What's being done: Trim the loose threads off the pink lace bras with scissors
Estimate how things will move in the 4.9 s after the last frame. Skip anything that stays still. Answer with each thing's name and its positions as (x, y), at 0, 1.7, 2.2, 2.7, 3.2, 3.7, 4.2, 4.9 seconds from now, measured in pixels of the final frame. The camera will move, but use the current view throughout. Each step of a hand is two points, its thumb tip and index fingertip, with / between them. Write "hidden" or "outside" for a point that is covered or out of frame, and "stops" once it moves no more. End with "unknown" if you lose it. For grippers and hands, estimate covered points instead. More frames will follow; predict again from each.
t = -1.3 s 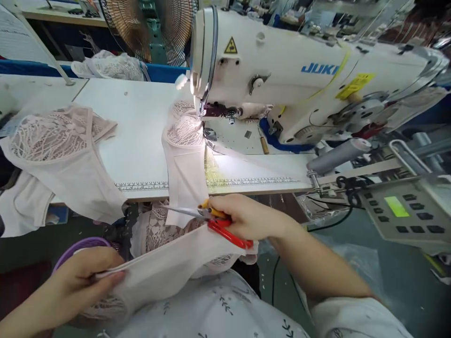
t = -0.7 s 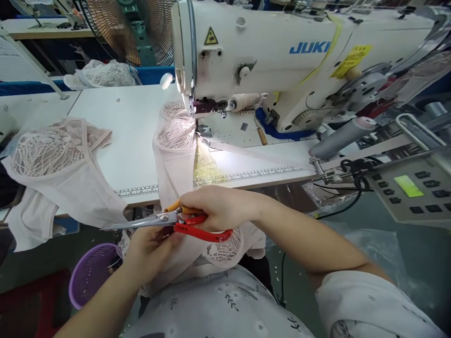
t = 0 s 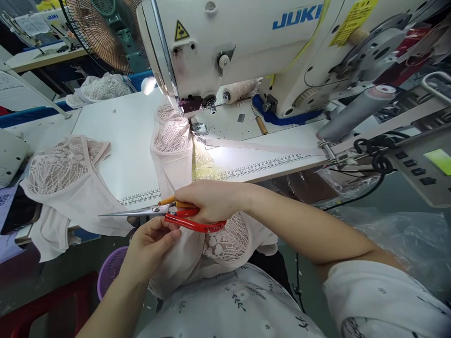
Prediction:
red and orange handled scissors: (171, 211) (229, 221) (251, 219) (272, 217) (223, 245) (240, 243) (247, 243) (224, 217)
pink lace bra: (196, 249) (201, 259) (213, 257) (208, 261) (202, 275) (192, 277) (194, 277) (193, 281)
left hand: (178, 231)/(176, 229) (190, 254)/(194, 246) (186, 249)/(194, 244) (186, 254)/(194, 258) (179, 256)/(186, 255) (154, 253)/(153, 243) (161, 252)/(164, 249) (176, 242)/(182, 254)
right hand: (186, 222)/(193, 212) (211, 262)/(221, 246) unknown

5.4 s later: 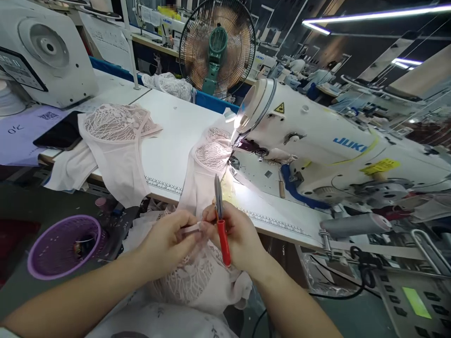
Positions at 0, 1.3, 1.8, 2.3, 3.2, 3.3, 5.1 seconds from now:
red and orange handled scissors: (221, 221) (247, 266) (265, 258) (267, 276) (234, 243) (235, 244) (253, 267)
pink lace bra: (201, 280) (192, 258) (187, 253) (192, 266) (202, 261) (202, 261) (183, 248)
left hand: (202, 231)/(194, 239) (169, 206)/(165, 205) unknown
right hand: (199, 225)/(211, 224) (243, 268)/(256, 271) (250, 256)/(251, 256) (258, 272)/(263, 279) (227, 262)/(245, 255) (227, 262)/(245, 256) (240, 267)/(243, 268)

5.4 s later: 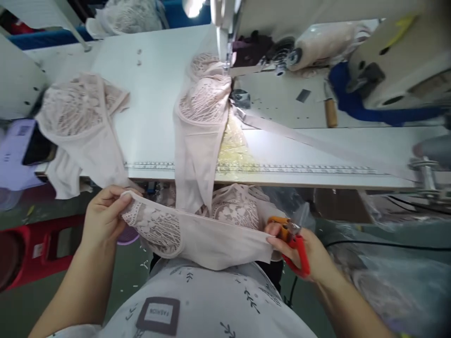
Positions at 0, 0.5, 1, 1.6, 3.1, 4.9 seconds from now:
red and orange handled scissors: (293, 237) (298, 226) (297, 228) (303, 226) (302, 238) (337, 256)
pink lace bra: (187, 237) (186, 235) (229, 240) (252, 248) (256, 245) (195, 242)
left hand: (141, 196)/(128, 198) (138, 197)/(128, 196) (237, 220)/(244, 211) (281, 223)/(270, 231) (261, 212)/(256, 221) (164, 261)/(161, 242)
right hand: (267, 237)/(274, 240) (269, 226)/(276, 225) (271, 228)/(280, 222) (284, 226)/(296, 227) (278, 252)/(316, 244) (295, 254)/(306, 259)

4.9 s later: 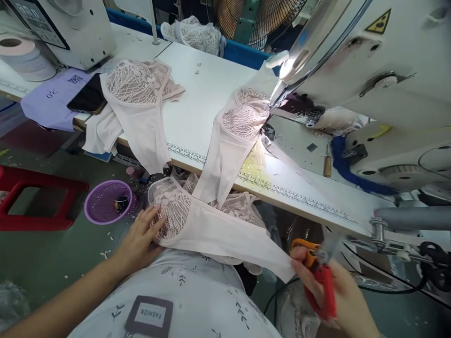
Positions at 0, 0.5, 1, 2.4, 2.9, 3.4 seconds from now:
red and orange handled scissors: (319, 263) (225, 222) (254, 222) (300, 257) (323, 273) (341, 278)
pink lace bra: (201, 228) (191, 233) (192, 230) (200, 231) (169, 232) (242, 248)
left hand: (160, 240)/(168, 219) (183, 207)/(187, 203) (196, 203)/(197, 207) (151, 206)/(151, 207) unknown
right hand: (287, 257)/(293, 264) (232, 225)/(241, 231) (244, 221)/(253, 227) (280, 248)/(286, 255) (287, 264)/(292, 271) (330, 275)/(336, 284)

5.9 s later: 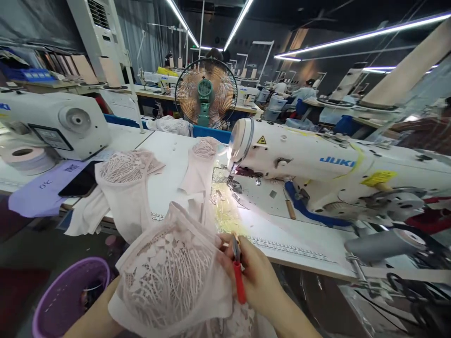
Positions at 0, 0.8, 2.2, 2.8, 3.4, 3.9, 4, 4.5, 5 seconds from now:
red and orange handled scissors: (237, 261) (237, 303) (211, 254) (223, 258) (224, 314) (222, 310) (237, 303) (274, 333) (340, 313)
pink lace bra: (173, 277) outside (218, 312) (211, 312) (197, 306) (197, 307) (201, 318) outside (223, 324)
left hand: (147, 285)/(160, 269) (130, 318)/(125, 335) (210, 273)/(203, 274) (206, 268)/(201, 276) (198, 264)/(191, 278) (197, 265)/(191, 281) (201, 282)/(197, 299) (227, 335)/(230, 327) (182, 290)/(183, 299)
right hand: (223, 257)/(224, 254) (241, 307)/(237, 314) (218, 269)/(230, 263) (219, 273)/(229, 264) outside (210, 329)/outside (220, 320)/(239, 330) (246, 337)/outside (306, 302)/(313, 318)

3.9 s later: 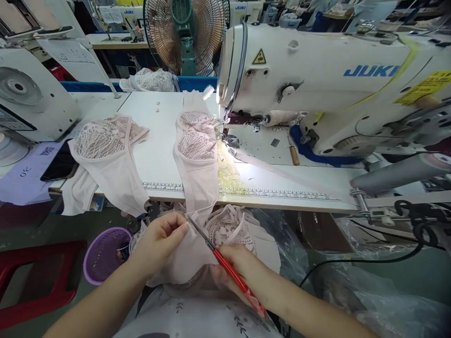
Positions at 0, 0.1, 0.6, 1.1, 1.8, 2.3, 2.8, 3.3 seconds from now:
red and orange handled scissors: (218, 255) (231, 249) (265, 271) (336, 244) (226, 250) (257, 260) (270, 239) (245, 245)
pink lace bra: (192, 258) (196, 267) (226, 295) (218, 267) (200, 277) (195, 285) (214, 285) (206, 288)
left hand: (189, 224)/(185, 238) (193, 238)/(192, 252) (220, 277)/(223, 270) (176, 246)/(180, 253) (178, 251)/(185, 254) (166, 238)/(168, 222) (200, 237)/(207, 214) (196, 238)/(206, 236)
right hand: (207, 272)/(229, 276) (215, 265)/(234, 268) (237, 277)/(250, 287) (301, 239)/(306, 250) (221, 256)/(232, 255) (233, 268)/(246, 270) (239, 247)/(245, 240) (214, 241)/(225, 239)

